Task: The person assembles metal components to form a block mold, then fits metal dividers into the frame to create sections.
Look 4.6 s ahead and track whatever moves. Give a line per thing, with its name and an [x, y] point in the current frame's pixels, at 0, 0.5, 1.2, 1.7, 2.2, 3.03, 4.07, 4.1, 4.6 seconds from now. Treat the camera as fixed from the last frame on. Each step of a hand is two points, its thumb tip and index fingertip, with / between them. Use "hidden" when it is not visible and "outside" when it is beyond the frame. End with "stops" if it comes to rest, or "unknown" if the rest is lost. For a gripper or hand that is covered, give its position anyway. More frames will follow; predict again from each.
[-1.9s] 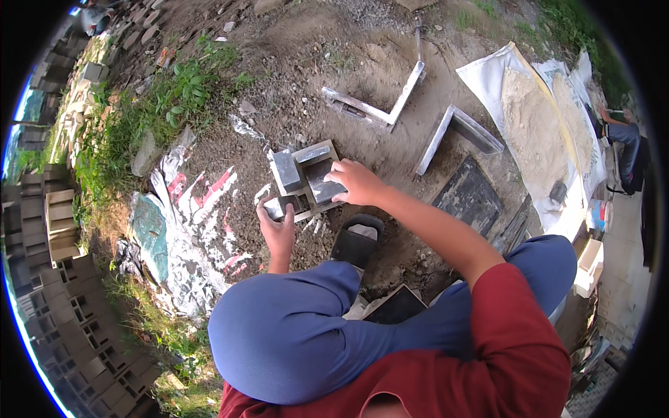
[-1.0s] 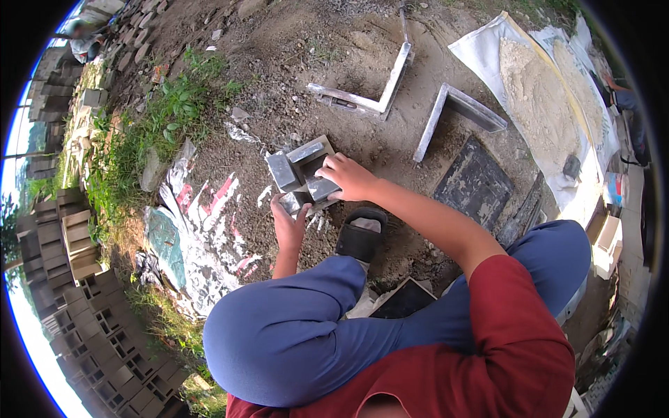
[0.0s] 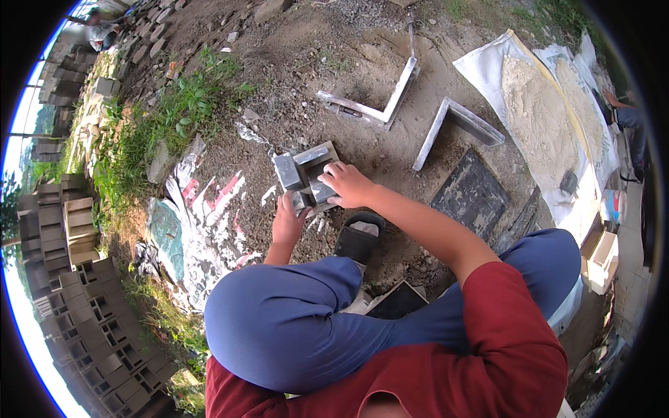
metal mold core with raised blocks: [309, 181] [319, 181] [320, 177] [313, 178] [313, 174] [320, 176] [321, 180] stops
left hand: [310, 208]/[290, 192] [277, 178]/[291, 184] [283, 165]/[302, 173] [295, 174]/[267, 179] [304, 176]/[283, 170] [296, 161]/[280, 156] [296, 171]/[288, 188] [292, 171]/[286, 189] [296, 167]/[301, 179]
right hand: [329, 198]/[323, 179] [342, 151]/[347, 162] [338, 148]/[353, 163] [320, 173]/[335, 149] [337, 201]/[325, 176] [341, 199]/[332, 179] [333, 155]/[355, 165] [330, 156]/[352, 165] [337, 148]/[363, 160]

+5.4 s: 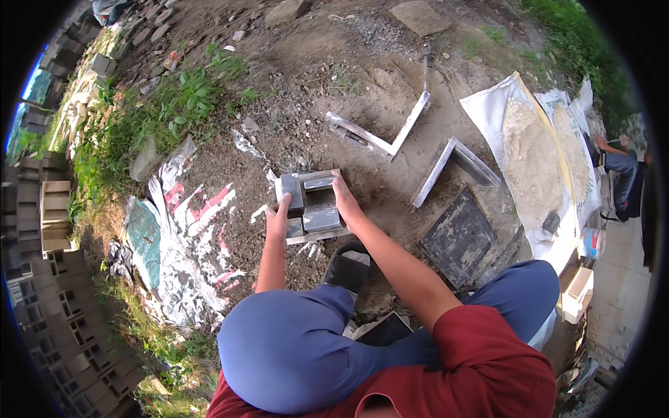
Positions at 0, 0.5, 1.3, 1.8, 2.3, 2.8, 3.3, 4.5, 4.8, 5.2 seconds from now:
metal mold core with raised blocks: [311, 206] [311, 206] [313, 210] [317, 195] [476, 189] [468, 236] [460, 234] [456, 233] [457, 234] [464, 233]
left hand: [288, 194]/[283, 207] [286, 200]/[276, 197] [287, 203]/[279, 198] [283, 187]/[275, 180] [477, 154]/[453, 148] [463, 214]/[454, 210] [450, 211]/[441, 201] [461, 223]/[461, 188] [467, 223]/[459, 191] [465, 206]/[462, 184]
right hand: [335, 179]/[334, 171] [322, 214]/[332, 176] [330, 210]/[336, 178] [340, 197]/[347, 159] [513, 209]/[509, 181] [488, 251]/[497, 235] [477, 250]/[491, 234] [477, 231]/[479, 223] [476, 227]/[483, 216] [457, 254]/[473, 233]

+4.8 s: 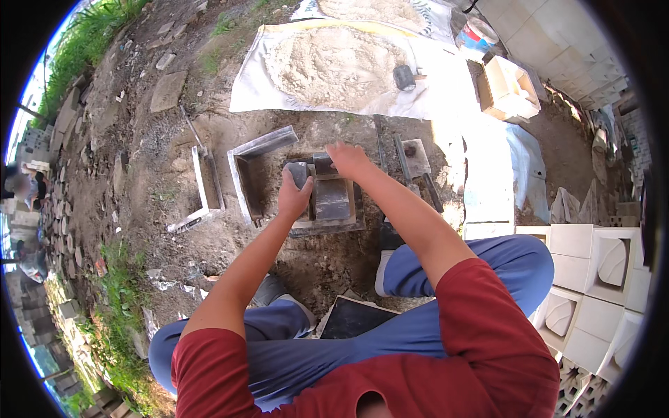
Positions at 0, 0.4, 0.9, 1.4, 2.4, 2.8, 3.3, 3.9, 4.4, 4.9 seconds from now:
left hand: [312, 180]/[286, 166] [293, 174]/[280, 161] [287, 173]/[284, 161] [296, 173]/[294, 164] [299, 187]/[299, 185] [305, 187]/[303, 186] [299, 188]/[297, 186] [293, 192]/[293, 199] [314, 203]/[291, 185] [309, 198]/[302, 193]
right hand: [334, 168]/[332, 153] [321, 212]/[318, 183] [325, 181]/[322, 153] [342, 169]/[333, 158] [354, 202]/[357, 200] [361, 203]/[363, 200] [356, 199]/[359, 198] [357, 207]/[358, 204] [353, 190]/[358, 185] [329, 213]/[330, 187]

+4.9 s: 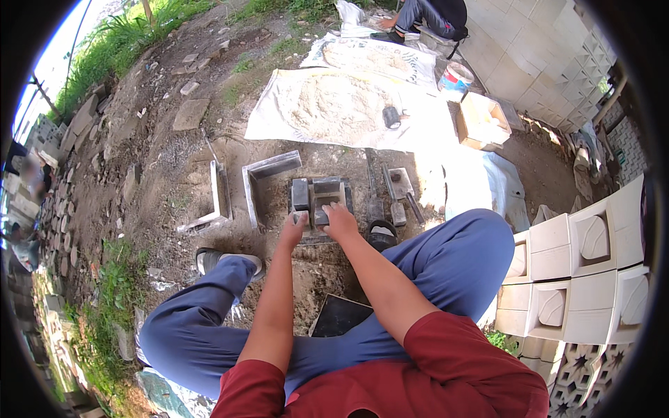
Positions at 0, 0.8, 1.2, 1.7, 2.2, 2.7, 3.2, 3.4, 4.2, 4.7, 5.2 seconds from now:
left hand: [307, 213]/[301, 212] [302, 180]/[290, 174] [305, 184]/[298, 188] [306, 188]/[302, 186] [301, 199]/[293, 191] [298, 194]/[295, 190] [278, 196]/[286, 210] [280, 197]/[288, 207] [302, 192]/[301, 192] [305, 193]/[301, 198] [305, 188]/[303, 198]
right hand: [323, 228]/[326, 206] [354, 185]/[357, 188] [349, 205]/[352, 206] [346, 201]/[351, 206] [348, 203]/[354, 213] [345, 205]/[350, 209] [352, 216]/[356, 217] [352, 217]/[356, 215] [330, 189]/[347, 186] [335, 201]/[344, 203] [335, 200]/[348, 199]

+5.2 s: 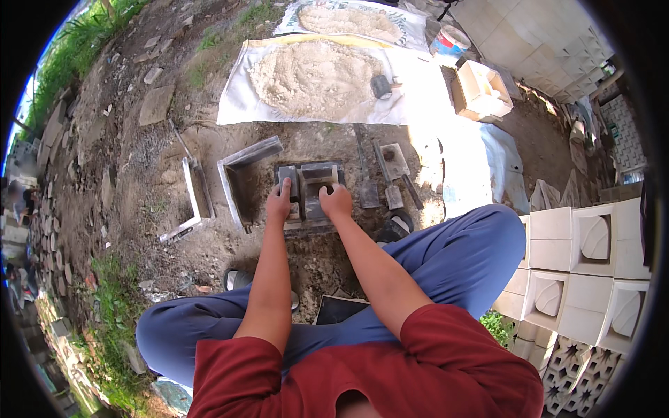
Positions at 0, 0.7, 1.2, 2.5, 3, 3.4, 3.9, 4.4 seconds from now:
L-shaped metal mold wall: [232, 169] [232, 169] [232, 169] [231, 171] [233, 172] [258, 169] [270, 167] [274, 166]
left hand: [288, 178]/[287, 186] [287, 180]/[284, 191] [281, 182]/[283, 183] [250, 209]/[236, 200] [255, 216]/[240, 198] [276, 220]/[264, 195] [282, 218]/[274, 191] [283, 219]/[276, 191]
right hand: [323, 186]/[336, 182] [329, 191]/[340, 189] [317, 176]/[317, 168] [267, 155]/[267, 149] [271, 154]/[273, 146] [299, 156]/[301, 148] [315, 160]/[317, 153] [320, 164]/[322, 156]

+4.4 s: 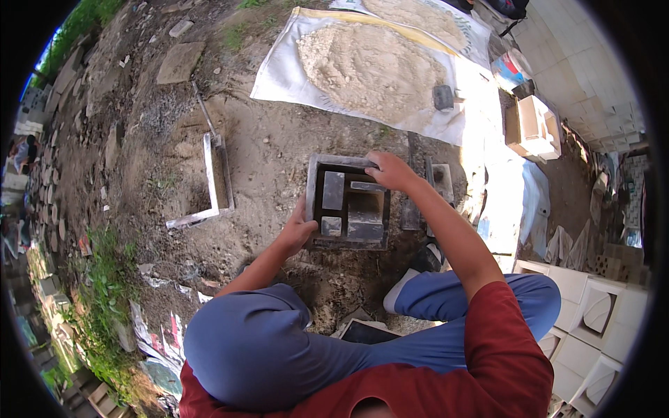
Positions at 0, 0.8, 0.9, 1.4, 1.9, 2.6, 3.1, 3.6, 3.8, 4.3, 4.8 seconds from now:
L-shaped metal mold wall with locking rod: [218, 210] [218, 210] [218, 210] [218, 210] [218, 210] [218, 210] [218, 210] [220, 210] [221, 216] [214, 241] [269, 314]
left hand: [317, 227]/[312, 191] [314, 227]/[309, 192] [315, 227]/[310, 192] [313, 243]/[310, 216] [306, 250]/[307, 228] [232, 210]/[231, 198] [205, 205]/[193, 227] [209, 209]/[197, 222] [213, 210]/[198, 215] [207, 213]/[190, 206] [217, 190]/[216, 168]
right hand: [368, 171]/[370, 161] [367, 161]/[370, 164] [368, 160]/[370, 163] [398, 191]/[395, 196] [379, 222]/[381, 217] [347, 167]/[344, 162] [252, 169]/[254, 170] [208, 144]/[215, 142] [220, 144]/[226, 141] [241, 125]/[249, 132] [416, 61]/[396, 90]

